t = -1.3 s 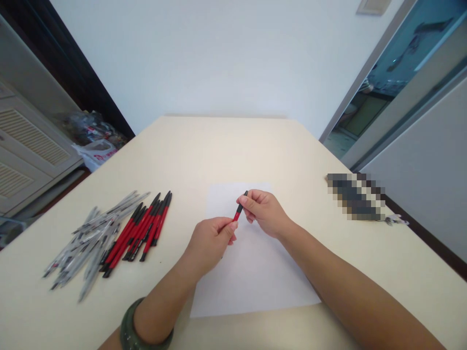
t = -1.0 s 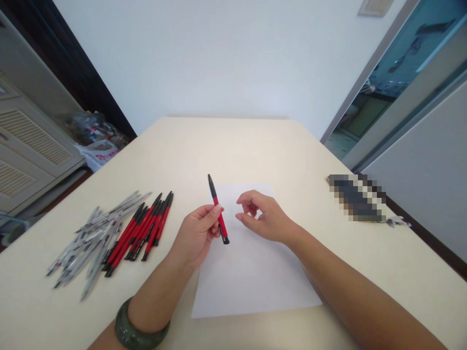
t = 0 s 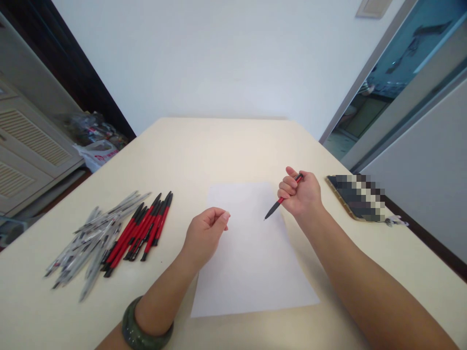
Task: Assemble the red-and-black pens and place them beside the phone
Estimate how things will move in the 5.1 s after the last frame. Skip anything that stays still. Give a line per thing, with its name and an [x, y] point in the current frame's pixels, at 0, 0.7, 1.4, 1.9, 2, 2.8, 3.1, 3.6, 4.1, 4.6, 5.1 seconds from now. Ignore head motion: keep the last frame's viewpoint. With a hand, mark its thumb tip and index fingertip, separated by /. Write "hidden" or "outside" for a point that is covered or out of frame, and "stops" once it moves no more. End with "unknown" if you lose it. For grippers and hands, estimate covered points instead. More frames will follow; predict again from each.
red-and-black pen: [284, 196] [246, 178] [240, 183] [239, 181] [240, 181] [261, 211] [255, 217] [246, 219] [287, 186] [309, 179] [307, 180]
white paper sheet: [248, 248] [257, 254] stops
left hand: [228, 215]/[230, 220] [245, 244]/[234, 219] [245, 244]/[234, 218] unknown
right hand: [299, 170]/[291, 170] [240, 178]/[246, 179] [232, 185]/[231, 189] [232, 185]/[230, 188] [232, 185]/[231, 188] [257, 206]/[248, 198] [248, 208]/[243, 203] [241, 210]/[235, 206] [288, 178]/[280, 174] [306, 181]/[308, 179] [304, 182]/[309, 177]

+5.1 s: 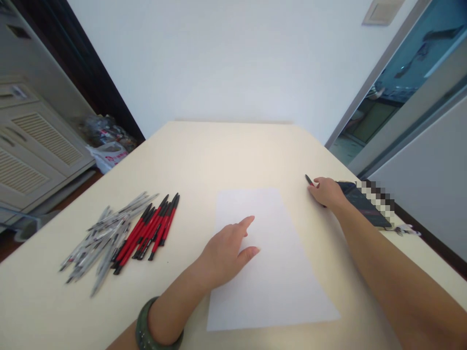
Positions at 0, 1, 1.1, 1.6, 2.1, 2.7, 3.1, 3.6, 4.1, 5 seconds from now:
red-and-black pen (barrel): [161, 231] [168, 216] [169, 215] [162, 229] [245, 220] [245, 234] [246, 235] [249, 238] [253, 242] [262, 234]
red-and-black pen: [170, 221] [172, 221] [175, 221] [189, 221] stops
black pen tip section: hidden hidden [178, 199] [172, 203] [240, 190] [233, 205] [233, 207] [235, 208] [239, 211] [236, 216]
left hand: [255, 249]/[254, 220] [173, 219]/[165, 226] [174, 220]/[165, 227] [171, 216]/[166, 222] [244, 208]/[244, 215] [234, 209]/[243, 210] [237, 211]/[242, 213] [239, 211]/[244, 214] [242, 213]/[248, 217] [245, 221]/[252, 212]
right hand: [310, 188]/[315, 182] [285, 209]/[283, 200] [284, 209]/[283, 201] [284, 208]/[282, 200] [251, 231]/[249, 237] [251, 247]/[244, 257] [247, 253]/[258, 254] [250, 252]/[256, 254] [251, 252]/[260, 252] [262, 225]/[254, 243]

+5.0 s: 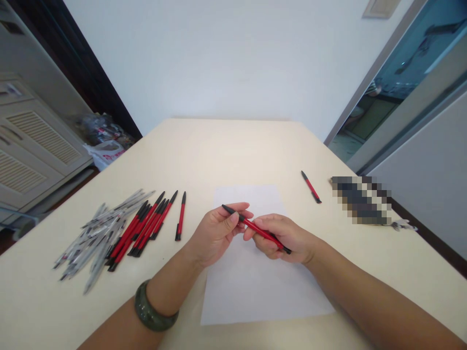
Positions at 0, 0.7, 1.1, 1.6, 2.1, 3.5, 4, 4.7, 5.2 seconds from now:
red-and-black pen (barrel): [256, 228] [248, 221] [247, 220] [246, 220] [247, 224] [249, 231] [260, 243] [271, 243] [272, 238]
black pen tip section: [231, 211] [227, 207] [224, 205] [225, 205] [224, 205] [226, 207] [230, 208] [210, 196] [221, 205]
small metal spring: hidden hidden hidden hidden hidden hidden hidden [230, 202] [237, 195]
left hand: [240, 216]/[247, 208] [237, 207]/[240, 210] [235, 206]/[239, 209] [235, 206]/[239, 209] [233, 205]/[237, 209] [233, 206]/[232, 215] [234, 206]/[238, 211] [214, 196]/[214, 200] [224, 210]/[216, 216]
right hand: [257, 220]/[249, 238] [254, 213]/[250, 234] [254, 215]/[249, 234] [253, 217]/[248, 235] [250, 222]/[250, 232] [242, 231]/[249, 230] [247, 224]/[245, 234] [254, 224]/[253, 231] [258, 217]/[255, 224]

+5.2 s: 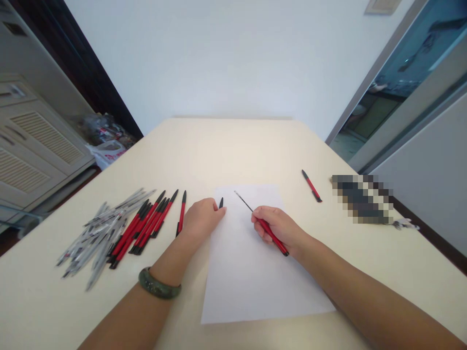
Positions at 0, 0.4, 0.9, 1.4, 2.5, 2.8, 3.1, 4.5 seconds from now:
red-and-black pen (barrel): [272, 236] [272, 236] [271, 236] [268, 244] [281, 227] [281, 228] [278, 232] [283, 219]
thin pen ink refill: [246, 204] [246, 204] [246, 204] [239, 212] [258, 195] [258, 194] [250, 200] [243, 208]
small metal spring: [237, 193] [238, 194] [238, 194] [230, 200] hidden hidden [231, 204] [231, 204]
left hand: [224, 209]/[216, 215] [225, 209]/[216, 215] [226, 209]/[217, 215] [231, 202]/[236, 207] [236, 204]/[234, 207] [239, 204]/[235, 207] [250, 212]/[250, 219] [246, 201]/[238, 204]
right hand: [258, 215]/[255, 222] [258, 215]/[255, 222] [258, 216]/[254, 222] [251, 222]/[248, 231] [268, 207]/[264, 212] [268, 207]/[264, 212] [262, 213]/[258, 220] [270, 200]/[268, 207]

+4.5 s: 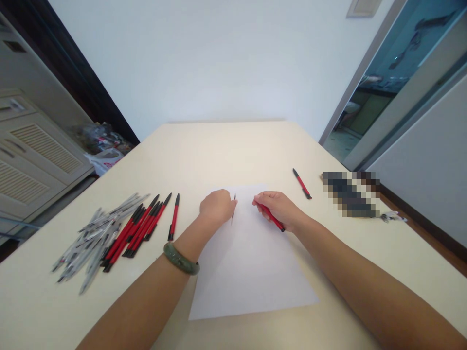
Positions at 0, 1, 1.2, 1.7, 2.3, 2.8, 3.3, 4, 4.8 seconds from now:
red-and-black pen (barrel): [269, 216] [252, 206] [252, 205] [252, 205] [252, 205] [254, 203] [255, 208] [220, 222] [216, 220]
left hand: [236, 201]/[229, 205] [200, 215]/[196, 219] [203, 224]/[198, 213] [206, 244]/[204, 219] [207, 243]/[207, 215] [207, 244]/[207, 216] [208, 244]/[206, 216] [225, 223]/[225, 239] [217, 225]/[211, 238]
right hand: [257, 198]/[256, 205] [252, 187]/[257, 189] [269, 193]/[270, 197] [275, 215]/[269, 207] [271, 209]/[272, 212] [259, 212]/[266, 220] [262, 217]/[268, 223] [236, 234]/[238, 243] [237, 204]/[239, 204]

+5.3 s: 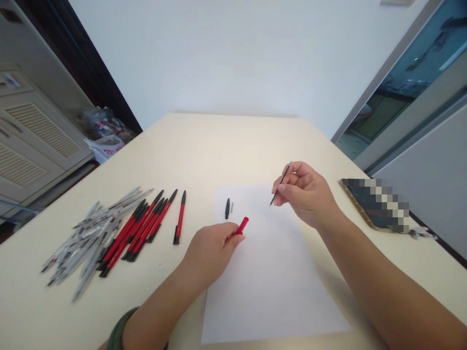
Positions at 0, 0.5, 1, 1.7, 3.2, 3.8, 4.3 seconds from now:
red-and-black pen (barrel): [239, 229] [240, 231] [237, 230] [225, 215] stops
thin pen ink refill: [280, 184] [263, 199] [253, 208] [217, 186] [227, 188] [226, 188] [217, 187]
small metal spring: [232, 207] [232, 207] [232, 207] [232, 207] [235, 207] [207, 180] hidden
left hand: [241, 235]/[234, 249] [240, 236]/[234, 249] [239, 233]/[235, 245] [230, 218]/[231, 224] [229, 222]/[227, 233] [228, 221]/[226, 232] [224, 219]/[222, 232]
right hand: [279, 188]/[285, 178] [263, 205]/[265, 195] [262, 198]/[251, 205] [243, 201]/[241, 205] [242, 202]/[242, 205] [227, 183]/[223, 182] unknown

